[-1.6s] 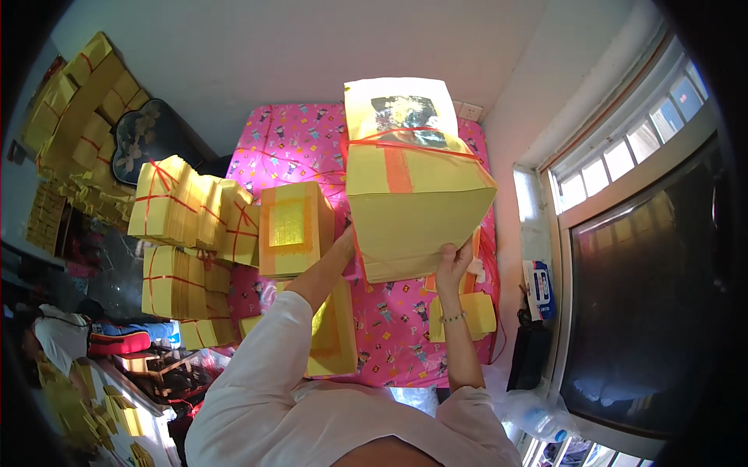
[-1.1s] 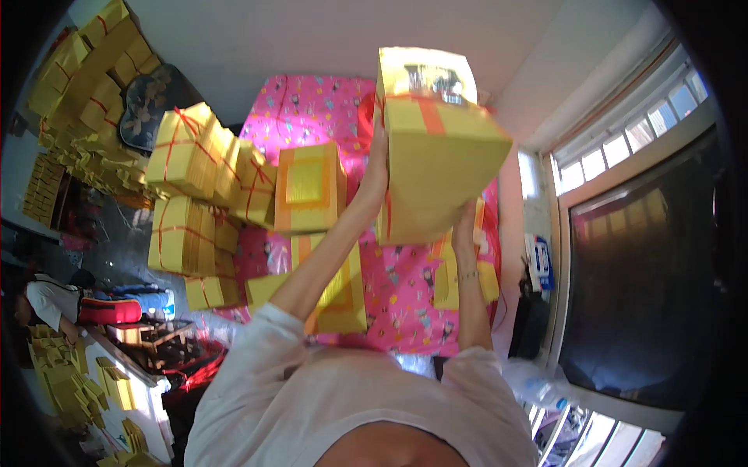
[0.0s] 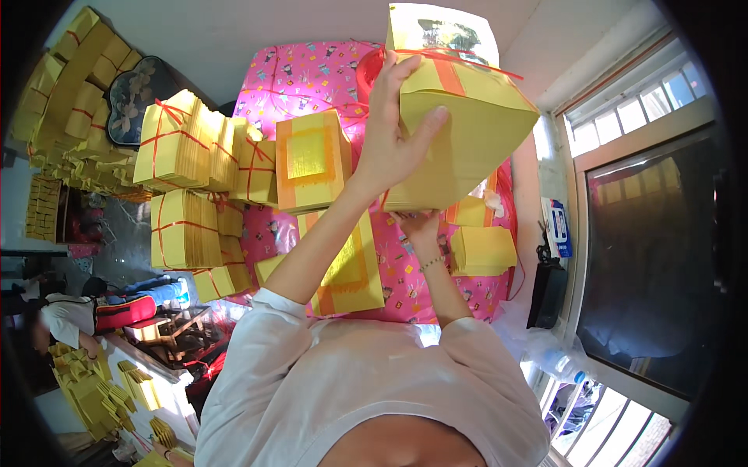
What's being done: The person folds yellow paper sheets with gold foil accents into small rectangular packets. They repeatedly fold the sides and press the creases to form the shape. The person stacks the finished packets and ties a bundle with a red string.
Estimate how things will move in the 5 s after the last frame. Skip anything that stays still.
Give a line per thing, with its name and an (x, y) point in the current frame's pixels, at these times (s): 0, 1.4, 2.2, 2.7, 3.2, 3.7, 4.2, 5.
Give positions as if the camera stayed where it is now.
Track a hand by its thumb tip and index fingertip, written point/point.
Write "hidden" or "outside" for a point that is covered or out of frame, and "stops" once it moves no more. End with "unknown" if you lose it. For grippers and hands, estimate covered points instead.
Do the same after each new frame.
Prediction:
yellow paper stack with shiny silver foil: (456, 99) (430, 81) (431, 90) (442, 101) (442, 107) (431, 101) (425, 99) (427, 92)
red plastic string: (432, 55) (386, 63) (356, 69) (54, 121) (316, 169) (363, 135) (385, 44) (387, 74)
left hand: (442, 113)/(420, 63) (374, 86)/(383, 94) (333, 52)/(343, 76) unknown
right hand: (444, 201)/(411, 194) (411, 53)/(422, 43) (390, 97)/(401, 61) (383, 108)/(391, 72) (388, 91)/(400, 61) (406, 25)/(407, 17) (403, 42)/(391, 37) (407, 52)/(405, 53)

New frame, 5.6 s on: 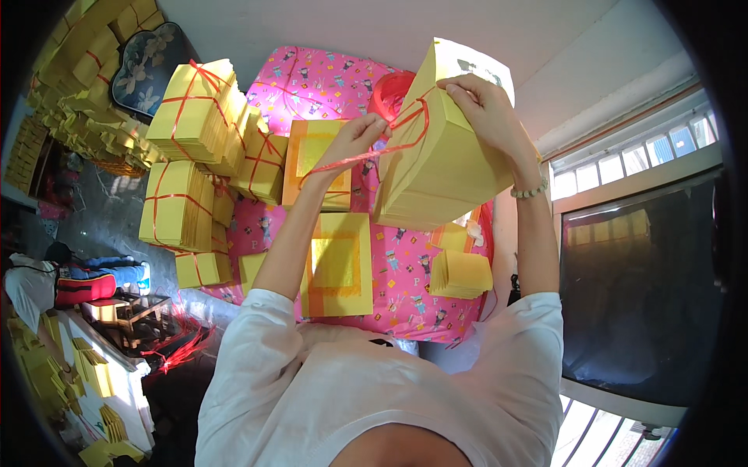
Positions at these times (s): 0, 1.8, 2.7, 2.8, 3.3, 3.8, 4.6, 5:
red plastic string: (397, 126) (293, 91) (377, 154) (400, 181) (481, 325) (473, 271) (542, 154) hidden
right hand: (453, 86)/(445, 86) (352, 176)/(349, 184) (338, 217)/(330, 174) (357, 238)/(345, 207) (464, 316)/(467, 263) (559, 321)/(541, 327) (525, 155)/(517, 163) (507, 188)/(501, 196)

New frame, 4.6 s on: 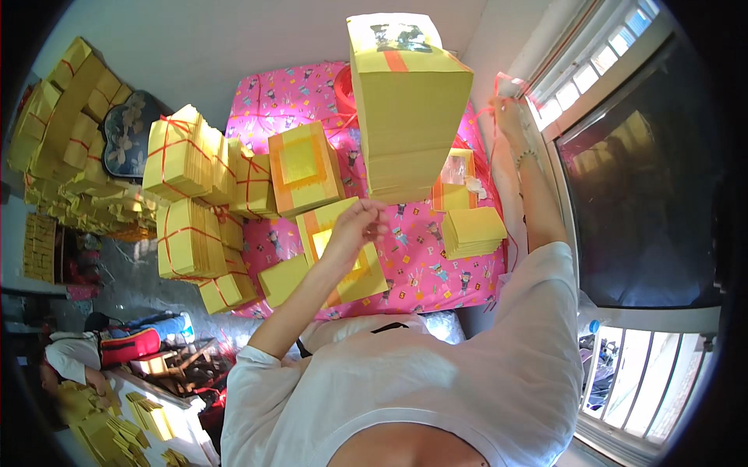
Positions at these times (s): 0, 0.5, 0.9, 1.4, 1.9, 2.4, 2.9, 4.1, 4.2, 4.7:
yellow paper stack with shiny silver foil: (409, 84) (409, 84) (408, 91) (408, 92) (411, 93) (410, 84) (407, 80) (424, 97) (450, 116) (489, 240)
left hand: (374, 211)/(382, 207) (362, 180)/(362, 164) (375, 180)/(367, 156) (379, 177)/(365, 153) (364, 153)/(372, 148) (339, 115)/(360, 131) (336, 96)/(368, 124) (363, 65)/(375, 76) (384, 92)/(387, 97) (444, 308)/(423, 247)
right hand: (494, 95)/(490, 105) (483, 131)/(481, 141) (447, 149)/(456, 123) (429, 155)/(449, 128) (428, 150)/(446, 123) (461, 116)/(449, 115) (460, 97)/(445, 111) (475, 94)/(453, 97) (508, 114)/(483, 110) (524, 248)/(504, 242)

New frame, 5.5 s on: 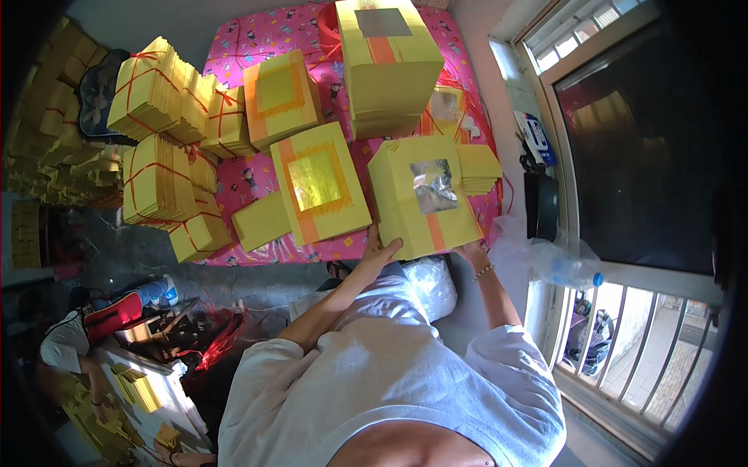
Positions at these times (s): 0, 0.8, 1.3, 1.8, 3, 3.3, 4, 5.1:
yellow paper stack with shiny silver foil: (425, 196) (410, 187) (407, 181) (406, 190) stops
yellow paper sheet with silver foil: (434, 193) (414, 184) (410, 174) (405, 177) (413, 179) stops
left hand: (398, 242)/(380, 217) (380, 234)/(378, 231) (374, 221)/(379, 221) (366, 235)/(367, 232) (406, 227)/(409, 206) (403, 226)/(404, 208) (402, 219)/(400, 212) (405, 220)/(399, 205)
right hand: (460, 207)/(444, 207) (450, 209)/(438, 209) (427, 152)/(422, 143) (381, 142)/(372, 130) (426, 174)/(420, 160) (436, 218)/(440, 204) (436, 209)/(437, 204) (439, 210)/(439, 202)

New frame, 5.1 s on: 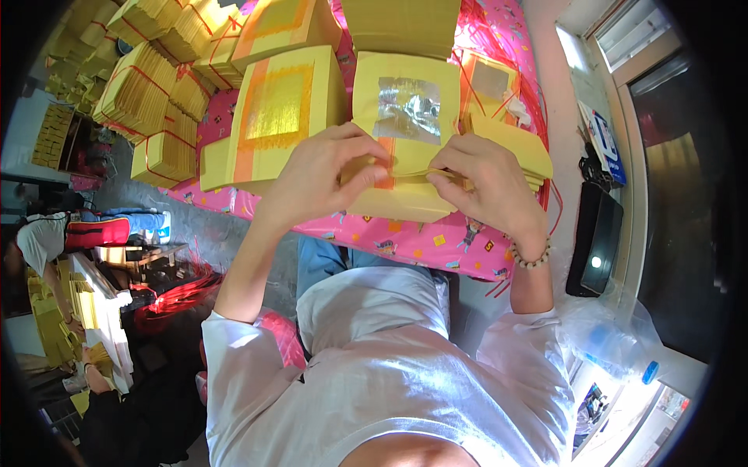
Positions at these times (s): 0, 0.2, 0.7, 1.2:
left hand: (382, 180)/(379, 156) (398, 171)/(407, 130) (379, 174)/(405, 150) (373, 183)/(405, 128)
right hand: (442, 180)/(445, 168) (437, 161)/(441, 148) (441, 164)/(414, 131) (438, 153)/(430, 133)

